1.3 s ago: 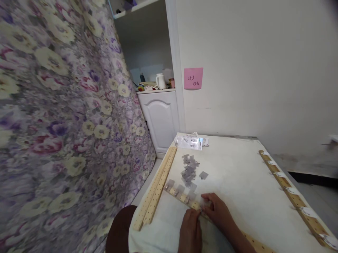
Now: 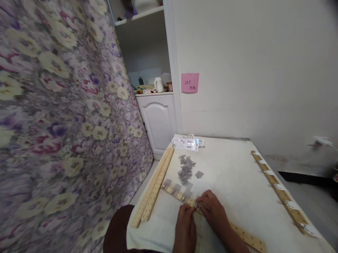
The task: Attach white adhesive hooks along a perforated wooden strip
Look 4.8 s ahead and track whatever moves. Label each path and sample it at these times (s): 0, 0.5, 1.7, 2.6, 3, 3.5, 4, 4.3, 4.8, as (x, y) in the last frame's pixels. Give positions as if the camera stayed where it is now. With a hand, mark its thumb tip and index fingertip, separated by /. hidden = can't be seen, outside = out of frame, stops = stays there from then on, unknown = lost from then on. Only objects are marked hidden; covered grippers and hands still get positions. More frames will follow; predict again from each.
translucent square adhesive hook: (199, 174) (199, 174) (207, 180) (212, 205) (213, 206) (214, 209) stops
left hand: (193, 217)/(198, 209) (193, 216)/(199, 210) (191, 217)/(196, 212) (209, 226)/(209, 221) (209, 222)/(212, 223) (209, 223)/(212, 219) (206, 223)/(210, 221) (205, 229)/(210, 222) (206, 221)/(211, 217)
right hand: (202, 204)/(197, 203) (201, 204)/(197, 204) (209, 174)/(207, 174) (211, 203)/(208, 203) (214, 204)/(210, 203) (213, 204)/(210, 203) (216, 208)/(212, 203) (217, 216)/(212, 205) (218, 217)/(213, 205)

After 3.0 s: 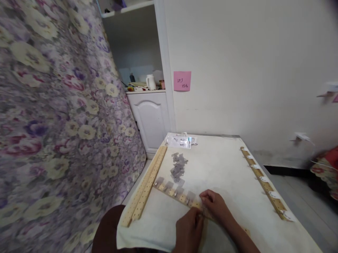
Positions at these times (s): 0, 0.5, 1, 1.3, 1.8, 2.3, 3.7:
left hand: (199, 217)/(202, 218) (199, 218)/(202, 214) (197, 218)/(200, 216) (195, 224)/(201, 216) (196, 216)/(201, 212) (197, 214)/(200, 215) (197, 212)/(200, 214)
right hand: (204, 199)/(201, 199) (204, 199)/(201, 199) (206, 203)/(202, 199) (207, 211)/(203, 200) stops

